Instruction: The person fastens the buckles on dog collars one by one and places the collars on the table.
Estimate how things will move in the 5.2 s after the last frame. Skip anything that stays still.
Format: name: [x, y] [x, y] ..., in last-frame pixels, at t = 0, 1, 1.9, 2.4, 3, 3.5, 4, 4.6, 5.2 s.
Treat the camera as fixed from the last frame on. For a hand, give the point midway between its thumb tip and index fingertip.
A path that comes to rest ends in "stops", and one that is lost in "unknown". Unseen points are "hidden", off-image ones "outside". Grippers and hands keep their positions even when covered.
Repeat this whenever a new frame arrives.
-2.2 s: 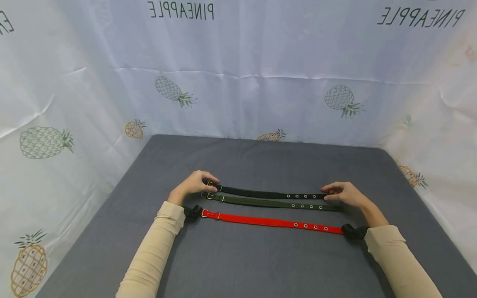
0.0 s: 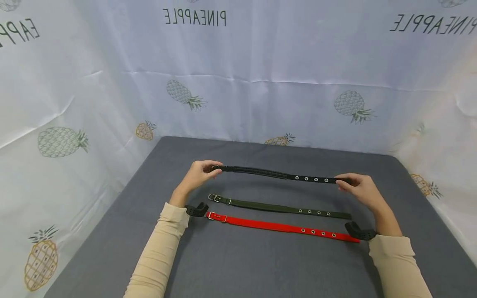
black dog collar: [277, 175] [275, 185] [272, 202] [273, 199] stops
left hand: [221, 171] [233, 161] [253, 165] [261, 177] [262, 182] stops
right hand: [339, 182] [320, 168] [292, 167] [278, 173] [275, 179] [274, 181] [272, 182] [270, 182] [274, 181]

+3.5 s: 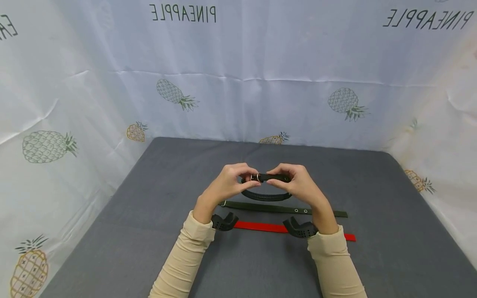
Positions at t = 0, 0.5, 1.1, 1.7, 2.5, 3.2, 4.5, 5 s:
left hand: [259, 184] [259, 184] [261, 185] [258, 183] [259, 183] [258, 171] [252, 166] [245, 157]
right hand: [268, 182] [267, 183] [264, 183] [268, 182] [267, 182] [262, 172] stops

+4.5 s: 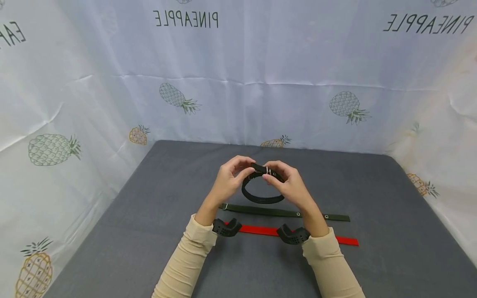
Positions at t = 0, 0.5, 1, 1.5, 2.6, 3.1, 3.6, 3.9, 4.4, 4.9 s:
left hand: [254, 168] [246, 160] [244, 158] [253, 164] [262, 176] stops

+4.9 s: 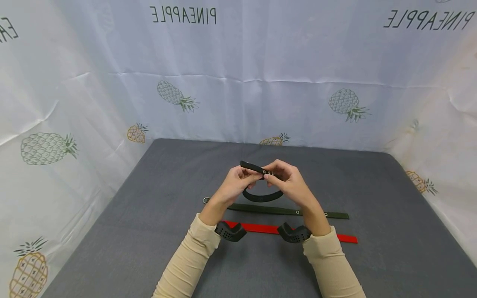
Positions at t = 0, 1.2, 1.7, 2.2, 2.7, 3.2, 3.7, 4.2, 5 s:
right hand: [263, 175] [273, 166] [273, 166] [269, 170] [270, 175] [270, 178] [270, 178] [269, 178] [265, 173]

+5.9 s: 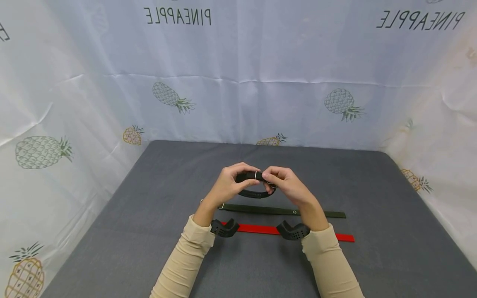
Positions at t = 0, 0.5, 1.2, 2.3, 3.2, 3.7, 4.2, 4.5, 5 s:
black dog collar: [253, 195] [252, 195] [255, 194] [275, 176] [316, 175] [320, 175] stops
left hand: [259, 180] [258, 178] [256, 176] [244, 171] [245, 171] [245, 172] [243, 175] [230, 186] [218, 208]
right hand: [263, 181] [265, 175] [266, 178] [287, 170] [318, 181] [318, 195] [319, 196] [332, 204] [334, 220]

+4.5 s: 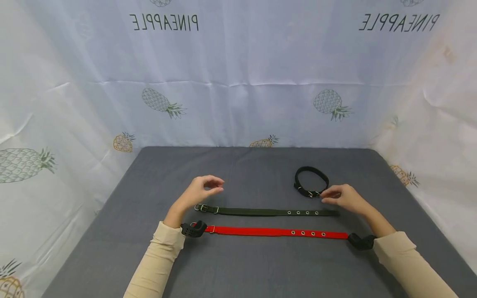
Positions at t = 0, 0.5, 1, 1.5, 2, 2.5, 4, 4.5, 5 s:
olive green dog collar: [267, 213] [266, 213] [268, 212] [267, 202] [268, 189] [268, 176] [257, 199] [255, 204] [254, 192]
left hand: [222, 189] [212, 212] [209, 214] [208, 204] [207, 191] [211, 178] [239, 166] [246, 179] [246, 182]
right hand: [323, 202] [326, 218] [327, 216] [328, 207] [333, 195] [332, 182] [274, 170] [265, 172] [259, 178]

